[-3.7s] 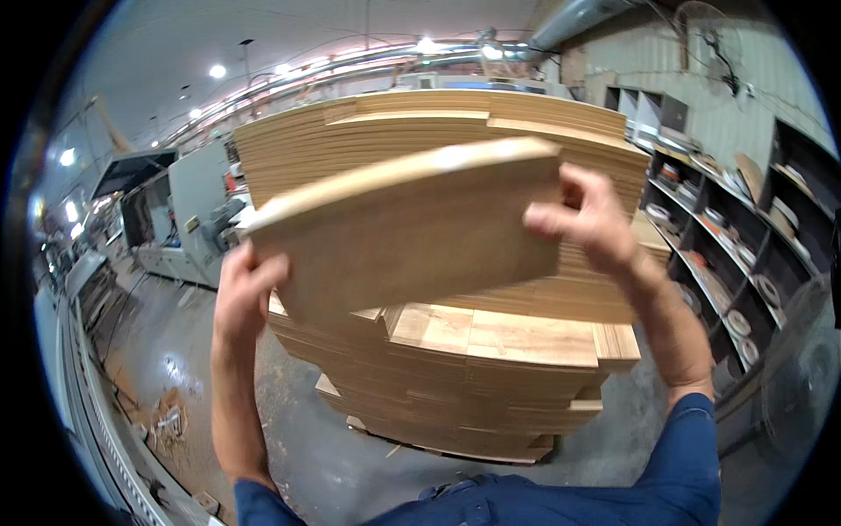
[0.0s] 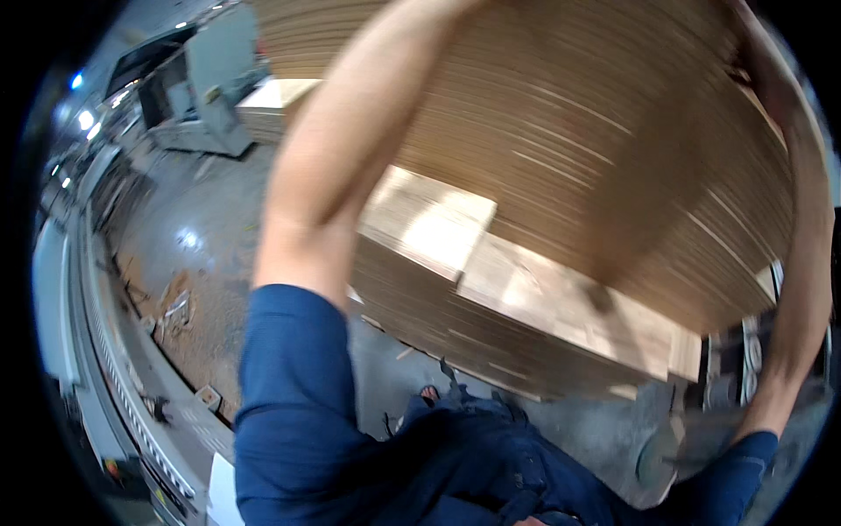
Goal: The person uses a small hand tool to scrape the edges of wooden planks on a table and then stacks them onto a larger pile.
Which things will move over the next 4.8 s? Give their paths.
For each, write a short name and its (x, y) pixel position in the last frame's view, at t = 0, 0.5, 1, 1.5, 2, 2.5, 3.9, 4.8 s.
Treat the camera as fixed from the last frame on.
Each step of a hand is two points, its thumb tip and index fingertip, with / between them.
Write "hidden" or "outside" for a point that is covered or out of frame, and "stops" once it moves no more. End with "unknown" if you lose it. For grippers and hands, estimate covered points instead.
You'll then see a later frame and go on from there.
light wooden plank: hidden outside outside outside outside outside (769, 95) (776, 104)
right hand: (720, 3)/(705, 24) (723, 16)/(734, 33) (735, 29)/(747, 51) outside/(699, 28) outside/(692, 23) (758, 37)/(756, 54) (824, 171)/(804, 152) unknown

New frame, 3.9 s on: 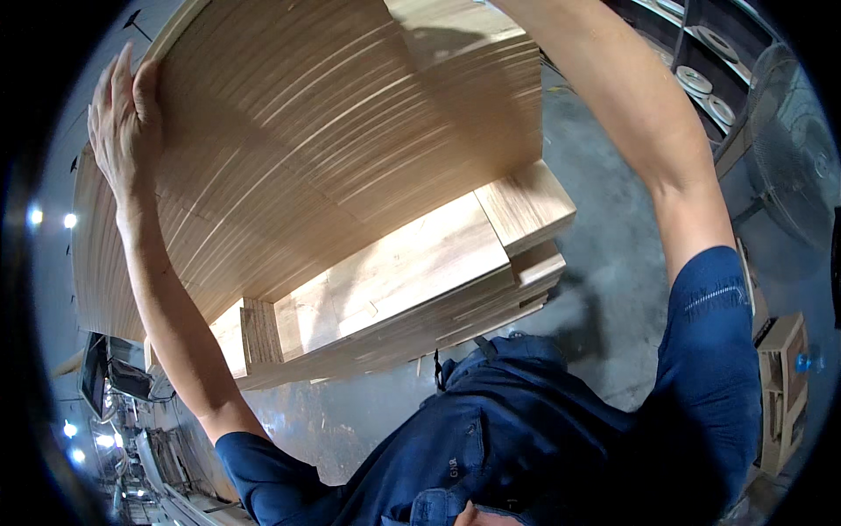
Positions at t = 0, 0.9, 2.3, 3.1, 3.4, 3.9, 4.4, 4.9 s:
light wooden plank: (181, 20) outside outside stops
left hand: (149, 71)/(130, 36) (154, 66)/(119, 50) (354, 211)/(279, 206) (374, 263)/(355, 262) (365, 265)/(354, 262) (349, 285)/(320, 282) (379, 316)/(364, 335) (378, 325)/(365, 338)

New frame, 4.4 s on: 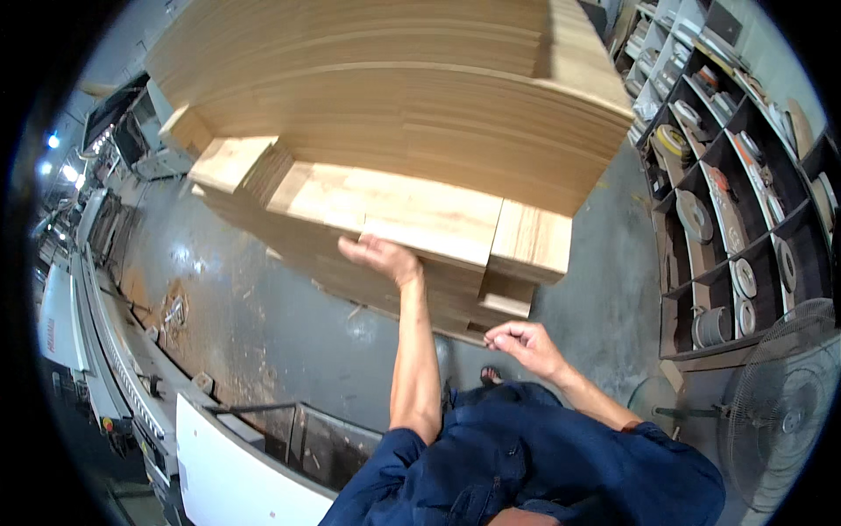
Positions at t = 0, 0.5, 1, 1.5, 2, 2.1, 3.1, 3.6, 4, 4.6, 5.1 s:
light wooden plank: hidden hidden hidden outside outside outside outside outside outside outside (267, 480)
left hand: (357, 236)/(335, 243) (351, 242)/(333, 247) (348, 320)/(334, 324) (353, 409)/(352, 411) (323, 492)/(319, 502) outside outside outside outside outside (308, 520)/(309, 522)
right hand: (492, 341)/(484, 339) (490, 335)/(483, 335) (459, 344)/(457, 348) (434, 369)/(433, 374) (394, 387)/(399, 390) (384, 393)/(390, 394) (387, 519)/outside outside outside (276, 492)/(277, 493) (242, 454)/(248, 454)

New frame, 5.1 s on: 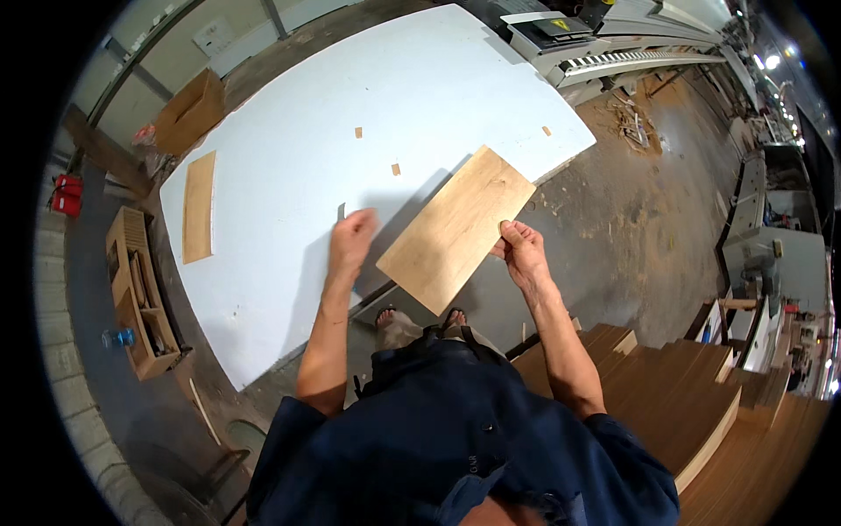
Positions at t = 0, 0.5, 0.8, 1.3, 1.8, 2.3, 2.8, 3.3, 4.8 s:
light wooden plank: (456, 229) (455, 223) (442, 216) (437, 220) (433, 235) stops
blue-handled utility knife: (342, 216) (340, 248) (350, 283) (478, 279) (525, 248) (525, 249) (529, 247) (528, 247) (519, 252)
left hand: (377, 224)/(375, 215) (344, 266)/(330, 248) (365, 287)/(352, 284) (458, 289)/(457, 276) (527, 246)/(505, 252) (523, 246)/(501, 252) (525, 244)/(504, 250) (526, 243)/(504, 250) (518, 246)/(496, 251)
right hand: (504, 220)/(499, 231) (522, 203)/(516, 217) (512, 219)/(505, 225) (517, 222)/(513, 227) (443, 236)/(410, 216) stops

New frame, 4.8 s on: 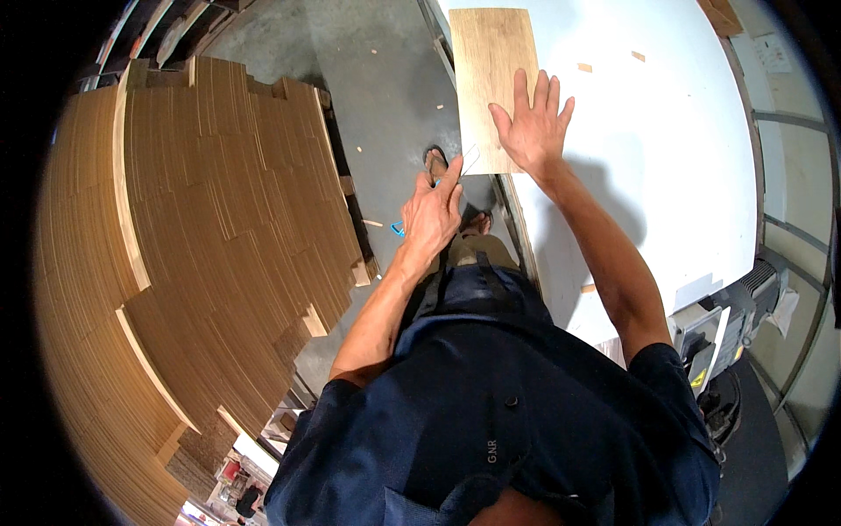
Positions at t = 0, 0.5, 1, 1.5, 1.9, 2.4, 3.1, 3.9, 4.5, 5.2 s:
blue-handled utility knife: (447, 184) (445, 168) (442, 148) (439, 120) (436, 93) (425, 48) (421, 26) (439, 105) (435, 87) (429, 65)
left hand: (457, 192)/(459, 161) (455, 170)/(455, 141) (454, 152)/(452, 123) (451, 123)/(450, 96) (449, 93)/(447, 69) (438, 46)/(434, 26) (435, 25)/(430, 36) (454, 101)/(448, 80) (451, 83)/(445, 65) (448, 61)/(441, 42)

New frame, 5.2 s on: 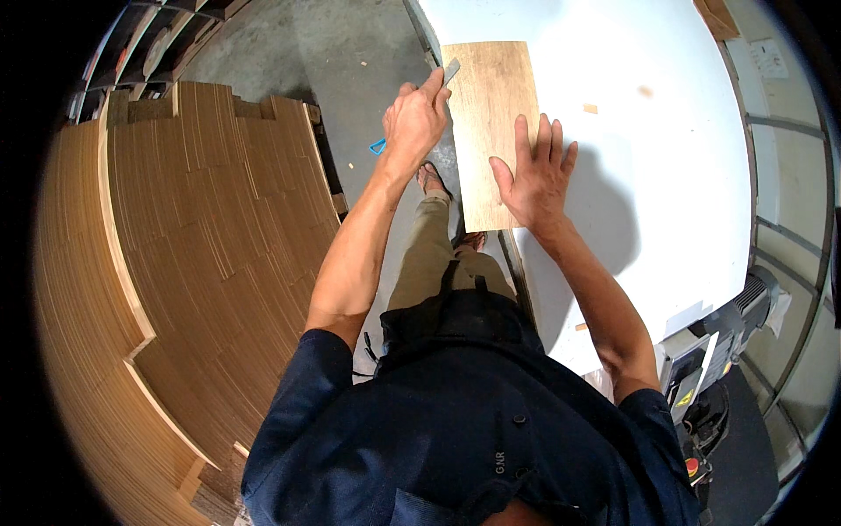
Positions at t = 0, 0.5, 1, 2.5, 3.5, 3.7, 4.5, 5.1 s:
light wooden plank: (495, 133) (497, 133) (496, 134) (489, 137) (487, 136) (488, 136) (388, 57) (390, 9)
blue-handled utility knife: (427, 100) (426, 85) (414, 56) (415, 69) (400, 17) outside (503, 10) (503, 10)
left hand: (447, 96)/(439, 74) (444, 78)/(437, 61) (426, 62)/(417, 45) (425, 70)/(446, 52) (444, 16)/outside outside (319, 45)/(335, 54) (313, 29)/(327, 18)
right hand: (494, 164)/(522, 121) (495, 165)/(522, 123) (495, 166)/(523, 122) (499, 166)/(523, 124) (500, 167)/(525, 127) (500, 170)/(524, 129) (433, 60)/(428, 51) (426, 1)/(426, 2)

